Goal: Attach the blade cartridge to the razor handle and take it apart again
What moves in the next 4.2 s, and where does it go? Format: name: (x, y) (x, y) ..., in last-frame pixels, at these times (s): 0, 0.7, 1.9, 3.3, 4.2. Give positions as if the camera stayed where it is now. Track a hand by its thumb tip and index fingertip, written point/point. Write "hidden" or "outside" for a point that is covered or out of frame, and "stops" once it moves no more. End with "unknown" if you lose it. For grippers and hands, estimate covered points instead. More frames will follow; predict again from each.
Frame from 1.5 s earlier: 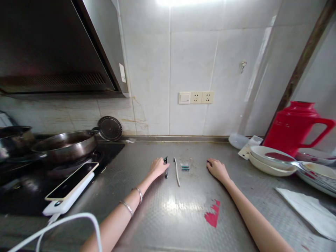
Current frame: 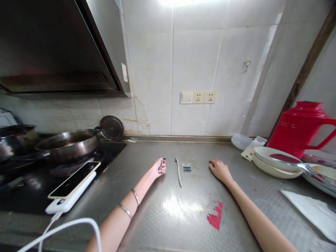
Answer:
black and silver razor handle: (161, 165) (162, 166) (162, 165) (166, 163) (168, 164)
razor blade cartridge: (164, 158) (165, 158) (166, 156) (169, 151) (171, 152)
left hand: (163, 158)/(164, 162) (163, 157)/(165, 163) (164, 156)/(165, 163) (167, 152)/(169, 163) (169, 154)/(170, 165)
right hand: (211, 164)/(209, 162) (211, 164)/(209, 162) (211, 164)/(209, 162) (182, 150)/(178, 150) (174, 150)/(172, 151)

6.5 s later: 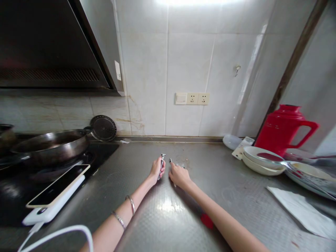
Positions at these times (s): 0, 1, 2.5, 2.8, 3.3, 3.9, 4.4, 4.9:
black and silver razor handle: (161, 166) (166, 158) (166, 159) stops
white toothbrush: (173, 172) (183, 149) (180, 152) (179, 153) (178, 153) (179, 153) (178, 154) (182, 154)
left hand: (162, 157)/(164, 166) (167, 158)/(169, 163) (168, 160)/(168, 168) (167, 162)/(168, 169) stops
right hand: (172, 172)/(171, 164) (188, 153)/(183, 150) (184, 155)/(180, 153) (184, 155)/(179, 153) (184, 156)/(179, 154) (184, 157)/(179, 153) stops

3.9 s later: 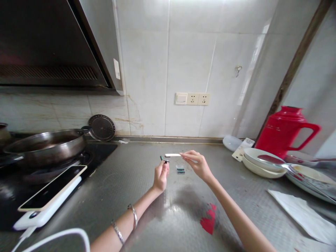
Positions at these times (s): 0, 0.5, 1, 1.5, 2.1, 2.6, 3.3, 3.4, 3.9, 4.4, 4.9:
white toothbrush: (179, 155) (178, 156) (182, 156) (183, 159) (180, 161) (182, 159) (180, 157) (178, 157) (177, 157) (181, 154) (183, 165)
left hand: (166, 164)/(168, 172) (167, 165)/(168, 173) (167, 165)/(168, 173) (167, 165)/(168, 173) (167, 165)/(168, 173) (166, 165)/(168, 173) (165, 165)/(167, 172) (165, 165)/(167, 172) (166, 166)/(168, 173) (172, 163)/(171, 165) (164, 161)/(169, 162)
right hand: (184, 159)/(179, 155) (184, 159)/(179, 156) (186, 160)/(181, 157) (186, 163)/(181, 159) (185, 164)/(180, 160) (184, 162)/(180, 159) (183, 161)/(178, 157) (183, 161)/(178, 157) (184, 160)/(178, 157) (182, 158)/(179, 153) (184, 170)/(182, 160)

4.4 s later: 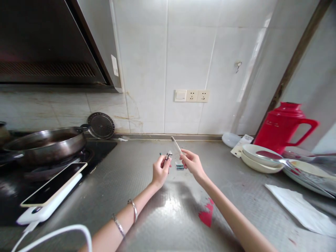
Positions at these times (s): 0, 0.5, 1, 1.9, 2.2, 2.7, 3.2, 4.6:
white toothbrush: (180, 150) (182, 161) (181, 163) (178, 174) (178, 170) (171, 177) (171, 182) (182, 156)
left hand: (171, 159)/(170, 161) (163, 157)/(168, 159) (167, 159)/(169, 163) (169, 161)/(171, 165) (170, 161)/(172, 164) (169, 160)/(170, 162) (168, 160)/(170, 161) (171, 158)/(174, 163)
right hand: (180, 154)/(178, 150) (183, 165)/(180, 157) (180, 172)/(180, 161) (178, 179)/(180, 167) (177, 178)/(180, 165) (172, 179)/(175, 167) (172, 185)/(172, 171) (184, 153)/(187, 164)

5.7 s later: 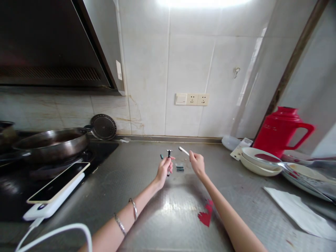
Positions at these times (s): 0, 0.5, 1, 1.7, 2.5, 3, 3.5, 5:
black and silver razor handle: (169, 161) (169, 161) (168, 163) (167, 159) (166, 159) (164, 160) (164, 155) (166, 156)
white toothbrush: (189, 155) (186, 156) (183, 160) (189, 157) (189, 158) (191, 151) (171, 165) (171, 164)
left hand: (171, 158)/(174, 159) (175, 162)/(174, 164) (175, 163)/(173, 165) (172, 162)/(173, 162) (172, 161)/(172, 162) (168, 157)/(168, 160) (168, 156)/(166, 160) (170, 158)/(167, 162)
right hand: (190, 152)/(192, 163) (187, 150)/(191, 161) (185, 153)/(192, 164) (190, 152)/(197, 162) (189, 152)/(196, 163) (191, 149)/(191, 160) (169, 164)/(168, 167) (170, 165)/(169, 170)

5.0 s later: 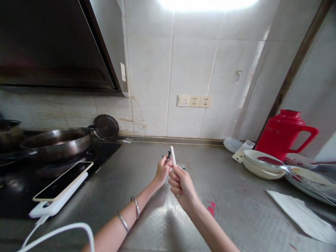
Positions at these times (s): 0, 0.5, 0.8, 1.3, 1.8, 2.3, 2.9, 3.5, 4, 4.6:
black and silver razor handle: (169, 157) (169, 158) (166, 161) (167, 167) (169, 166) (167, 162) (168, 162) (170, 162) (169, 159) (166, 157)
white toothbrush: (174, 165) (176, 169) (182, 158) (176, 158) (178, 158) (179, 157) (182, 157) (179, 157) (181, 157) (187, 156)
right hand: (174, 166)/(172, 171) (174, 170)/(174, 176) (181, 158)/(179, 159) (177, 155)/(182, 164) (179, 155)/(184, 165) (180, 156)/(185, 165) (182, 156)/(185, 164) (182, 156)/(184, 163) (183, 156)/(185, 163) (187, 155)/(188, 161)

